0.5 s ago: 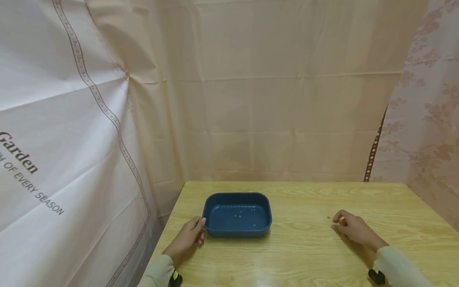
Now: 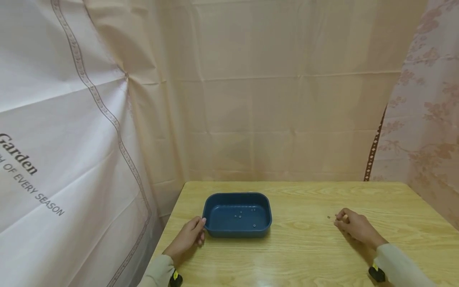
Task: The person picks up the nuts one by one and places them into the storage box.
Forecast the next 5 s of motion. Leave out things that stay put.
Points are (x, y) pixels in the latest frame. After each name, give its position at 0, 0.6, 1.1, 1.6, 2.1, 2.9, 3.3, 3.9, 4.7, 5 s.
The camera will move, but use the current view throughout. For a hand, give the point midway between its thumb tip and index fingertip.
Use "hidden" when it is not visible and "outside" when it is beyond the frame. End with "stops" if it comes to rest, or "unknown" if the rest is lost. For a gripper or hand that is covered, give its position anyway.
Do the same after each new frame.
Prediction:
small metal nut: hidden hidden hidden hidden (333, 225) (335, 223) (335, 220) (330, 219) (323, 216) (321, 216)
right hand: (336, 221) (334, 223) (334, 223) (336, 225) (336, 226) (336, 223) (335, 220) (331, 219) (323, 217) (321, 217)

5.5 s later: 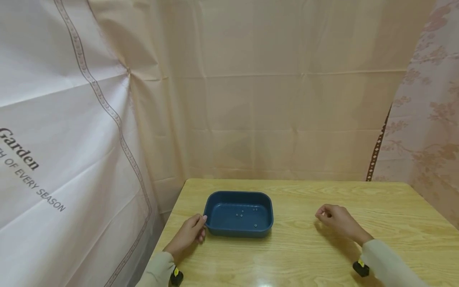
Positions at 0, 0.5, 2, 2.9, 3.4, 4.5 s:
small metal nut: (316, 215) (310, 215) (296, 214) (286, 214) (280, 214) (267, 212)
right hand: (316, 216) (310, 214) (296, 214) (287, 213) (281, 214) (268, 214)

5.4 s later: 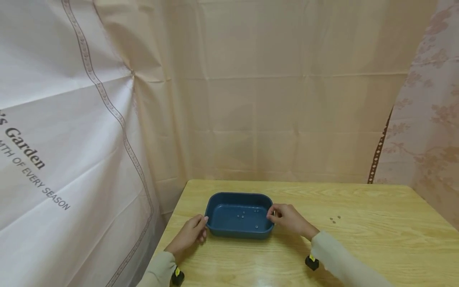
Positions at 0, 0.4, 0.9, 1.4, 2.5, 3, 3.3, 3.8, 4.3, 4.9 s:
right hand: (268, 218) (269, 217) (277, 213) (289, 214) (309, 213) (317, 213) (324, 212) (333, 212) (339, 215) (338, 219)

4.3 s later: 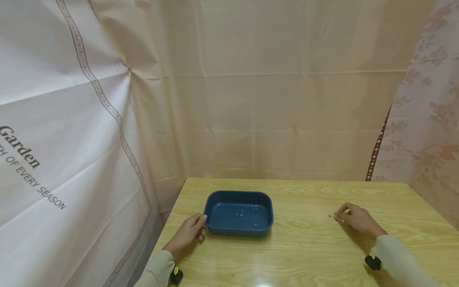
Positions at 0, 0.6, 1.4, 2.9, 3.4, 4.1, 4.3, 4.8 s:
small metal nut: hidden hidden (337, 217) (332, 215) (327, 214) (318, 213) (315, 212) (307, 211)
right hand: (337, 213) (336, 216) (339, 217) (332, 216) (326, 215) (318, 213) (315, 212) (308, 212)

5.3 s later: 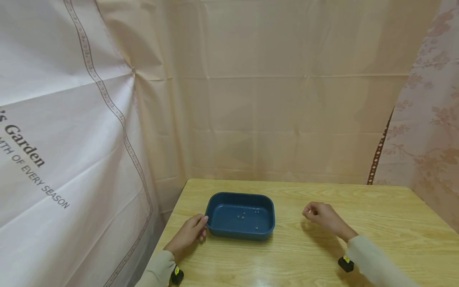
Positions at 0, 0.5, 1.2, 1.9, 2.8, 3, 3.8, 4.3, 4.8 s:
small metal nut: (303, 214) (298, 213) (289, 214) (282, 214) (276, 214) (276, 213) (269, 213) (264, 215) (260, 218)
right hand: (304, 213) (298, 213) (290, 213) (283, 215) (277, 215) (277, 213) (270, 215) (265, 217) (261, 219)

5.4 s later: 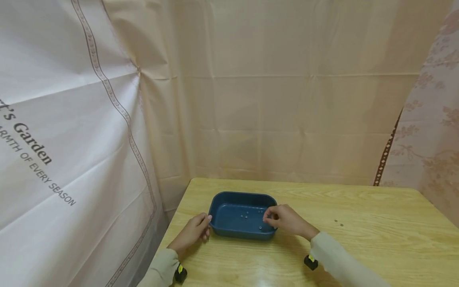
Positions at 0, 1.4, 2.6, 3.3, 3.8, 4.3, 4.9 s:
right hand: (264, 221) (288, 215) (323, 220) (332, 223) (336, 220) (337, 220) (339, 223)

